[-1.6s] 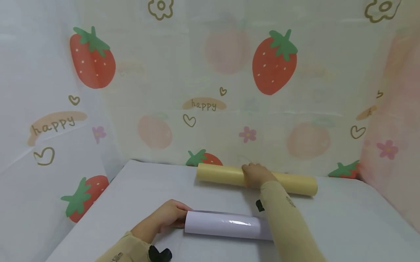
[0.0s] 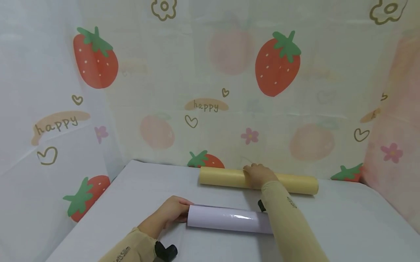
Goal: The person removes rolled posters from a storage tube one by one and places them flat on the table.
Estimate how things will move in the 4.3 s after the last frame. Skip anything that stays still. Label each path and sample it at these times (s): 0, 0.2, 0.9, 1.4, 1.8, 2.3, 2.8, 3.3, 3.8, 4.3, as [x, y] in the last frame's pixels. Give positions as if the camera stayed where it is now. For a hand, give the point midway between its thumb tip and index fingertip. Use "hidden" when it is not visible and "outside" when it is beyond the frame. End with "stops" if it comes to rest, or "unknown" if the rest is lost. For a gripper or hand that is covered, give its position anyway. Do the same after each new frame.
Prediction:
glossy lavender rolled poster: [238, 220] [239, 220] [238, 223] [238, 226] [239, 226] [239, 226] [244, 223] [243, 211] [247, 208] [247, 207]
left hand: [193, 202] [193, 202] [190, 202] [192, 202] [195, 202] [195, 202] [199, 197] [200, 190] [204, 186] [204, 187]
right hand: [242, 173] [244, 173] [247, 172] [253, 169] [258, 166] [261, 171] [260, 183] [263, 190] [262, 195] [258, 198]

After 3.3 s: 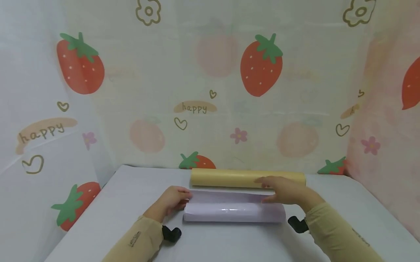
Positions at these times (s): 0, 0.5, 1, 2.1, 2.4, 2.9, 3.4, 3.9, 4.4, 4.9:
glossy lavender rolled poster: [234, 210] [238, 206] [238, 205] [237, 211] [237, 213] [237, 216] [237, 220] [236, 224] stops
right hand: [253, 187] [252, 192] [248, 196] [251, 210] [252, 217] [254, 220] [255, 228] [253, 232] [253, 241] [256, 231]

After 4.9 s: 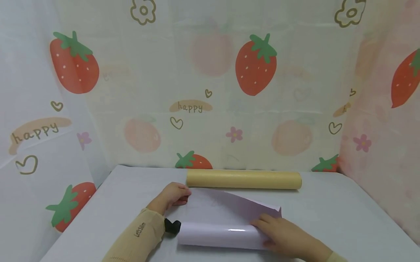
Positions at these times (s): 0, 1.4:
right hand: [251, 228] [254, 241]

